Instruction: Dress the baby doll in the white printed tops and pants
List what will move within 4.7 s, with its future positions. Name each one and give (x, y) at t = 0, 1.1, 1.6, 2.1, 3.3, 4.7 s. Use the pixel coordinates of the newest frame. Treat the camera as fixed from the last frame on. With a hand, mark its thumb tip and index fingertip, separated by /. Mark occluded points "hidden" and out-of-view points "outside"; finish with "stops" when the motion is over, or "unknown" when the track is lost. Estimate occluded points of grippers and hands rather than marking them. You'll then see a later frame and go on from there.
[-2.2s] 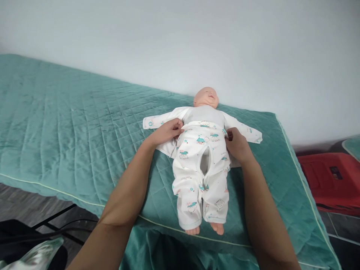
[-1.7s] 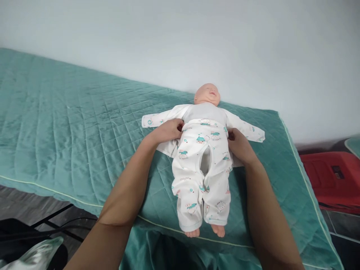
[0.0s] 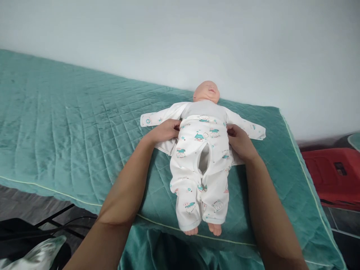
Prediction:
white printed baby top: (204, 117) (204, 117) (204, 116) (205, 116) (206, 116) (203, 124)
left hand: (181, 136)/(184, 135) (181, 132)/(185, 132) (185, 132)/(191, 130) (187, 131)/(194, 128) (197, 133)/(198, 124) (184, 123)/(186, 121)
right hand: (220, 136)/(224, 132) (220, 135)/(217, 135) (221, 133)/(215, 129) (222, 133)/(216, 127) (219, 133)/(216, 131) (226, 131)/(228, 125)

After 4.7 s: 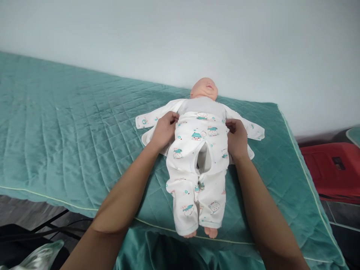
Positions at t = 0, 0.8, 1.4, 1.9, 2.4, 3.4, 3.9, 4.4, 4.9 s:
white printed baby pants: (200, 168) (198, 175) (199, 168) (199, 158) (198, 157) (201, 163) (201, 172) (203, 159) (202, 161)
left hand: (180, 122)/(182, 120) (196, 124)/(193, 123) (195, 107)/(192, 110) (194, 103)/(193, 102) (184, 113)/(189, 107) (175, 212)/(180, 205) (169, 234)/(173, 232) (201, 220)/(208, 212) (201, 216)/(207, 207)
right hand: (223, 129)/(226, 123) (212, 129)/(218, 129) (211, 113)/(215, 119) (212, 105)/(216, 108) (219, 118)/(214, 110) (202, 225)/(191, 212) (197, 238)/(188, 237) (216, 215)/(215, 208) (222, 222)/(218, 222)

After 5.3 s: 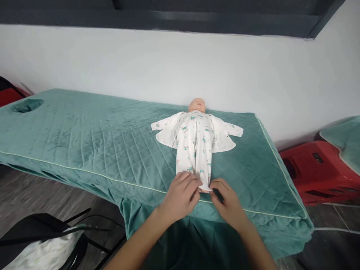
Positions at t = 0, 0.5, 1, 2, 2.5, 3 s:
left hand: (198, 188)/(203, 187) (184, 115)/(185, 116) (186, 117)/(183, 120) (184, 114)/(185, 113) (182, 122)/(185, 115) (176, 142)/(180, 137)
right hand: (212, 191)/(208, 191) (210, 123)/(208, 121) (205, 117)/(207, 120) (205, 114)/(204, 115) (209, 125)/(206, 118) (207, 145)/(208, 131)

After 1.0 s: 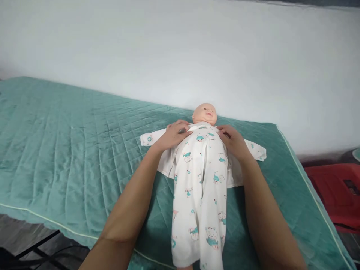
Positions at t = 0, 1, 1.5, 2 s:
white printed baby pants: (201, 189) (202, 183) (201, 179) (201, 179)
left hand: (191, 132)/(186, 136) (189, 125)/(189, 123) (185, 138)/(189, 127) (175, 168)/(181, 158)
right hand: (219, 134)/(220, 138) (218, 129)/(216, 129) (223, 146)/(218, 134) (221, 178)/(223, 157)

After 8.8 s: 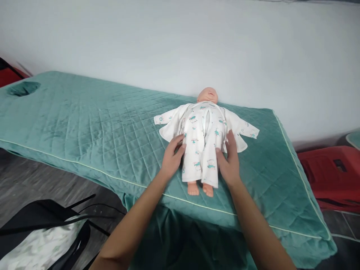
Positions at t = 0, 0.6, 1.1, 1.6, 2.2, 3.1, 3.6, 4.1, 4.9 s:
left hand: (186, 143)/(187, 136) (189, 182)/(194, 174) (187, 185)/(192, 182) (185, 191)/(190, 187) (202, 185)/(207, 180) (203, 189)/(208, 184) (203, 196)/(210, 196) (200, 197)/(207, 194) (191, 149)/(196, 142)
right hand: (217, 149)/(225, 134) (204, 180)/(197, 176) (203, 181)/(197, 180) (207, 192)/(202, 186) (215, 187)/(214, 183) (223, 199)/(221, 199) (220, 198)/(219, 198) (219, 200)/(217, 197) (217, 151)/(211, 146)

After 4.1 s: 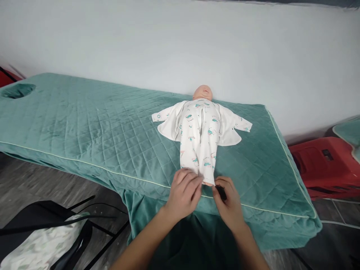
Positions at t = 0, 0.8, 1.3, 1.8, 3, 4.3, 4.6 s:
left hand: (197, 185)/(204, 181) (189, 144)/(193, 137) (189, 140)/(191, 136) (181, 148)/(187, 147) (167, 129)/(165, 129) (197, 132)/(201, 128) (200, 132)/(204, 130)
right hand: (215, 188)/(214, 185) (212, 145)/(207, 140) (220, 148)/(212, 147) (217, 150)/(212, 151) (222, 127)/(224, 130) (198, 100)/(197, 100) (192, 105)/(195, 103)

